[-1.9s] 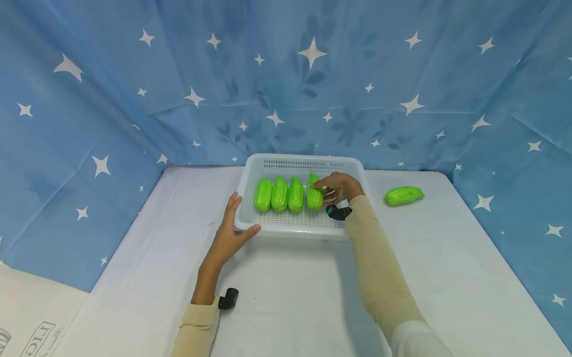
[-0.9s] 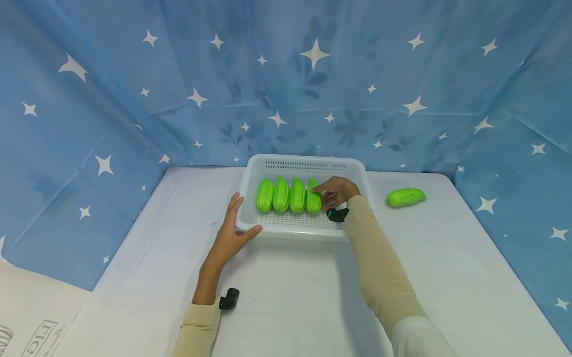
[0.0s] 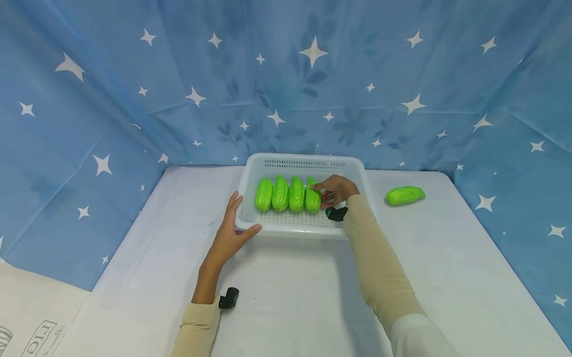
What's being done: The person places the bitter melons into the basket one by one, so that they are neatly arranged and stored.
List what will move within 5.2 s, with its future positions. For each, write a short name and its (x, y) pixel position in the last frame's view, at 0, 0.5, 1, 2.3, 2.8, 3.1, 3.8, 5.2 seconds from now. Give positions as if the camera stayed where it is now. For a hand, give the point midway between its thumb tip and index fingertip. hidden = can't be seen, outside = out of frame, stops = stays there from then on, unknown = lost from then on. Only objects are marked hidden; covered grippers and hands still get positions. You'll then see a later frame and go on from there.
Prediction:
right hand: (319, 188) (319, 188) (320, 187) (330, 171) (338, 168) (347, 166) (400, 177) (416, 196)

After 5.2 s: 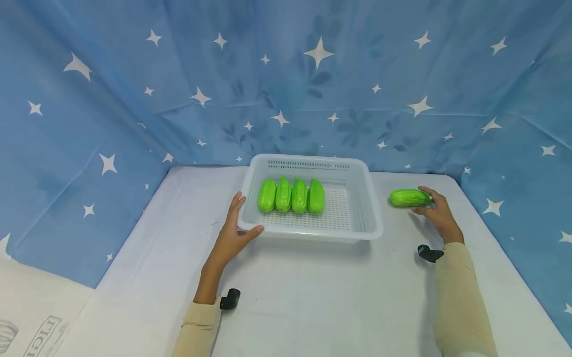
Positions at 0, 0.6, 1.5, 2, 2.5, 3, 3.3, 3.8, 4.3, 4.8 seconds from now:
green bitter melon: (410, 198) (406, 195) (423, 197) (423, 194) (426, 192) (429, 189) (431, 192) (435, 202) (427, 207) (415, 204)
right hand: (422, 199) (423, 197) (443, 199) (443, 199) (444, 199) (446, 196) (449, 193) (459, 191) (447, 192) (434, 195)

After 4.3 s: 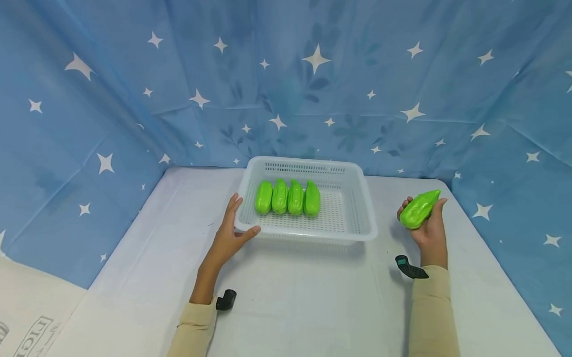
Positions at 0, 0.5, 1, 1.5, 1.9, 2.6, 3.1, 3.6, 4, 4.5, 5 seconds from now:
green bitter melon: (419, 209) (408, 207) (409, 208) (406, 212) (407, 206) (399, 193) (386, 179) (361, 180) (349, 182) (340, 187) (332, 193)
right hand: (438, 195) (426, 199) (422, 199) (419, 203) (420, 199) (408, 187) (394, 176) (371, 174) (356, 176) (346, 181) (340, 188)

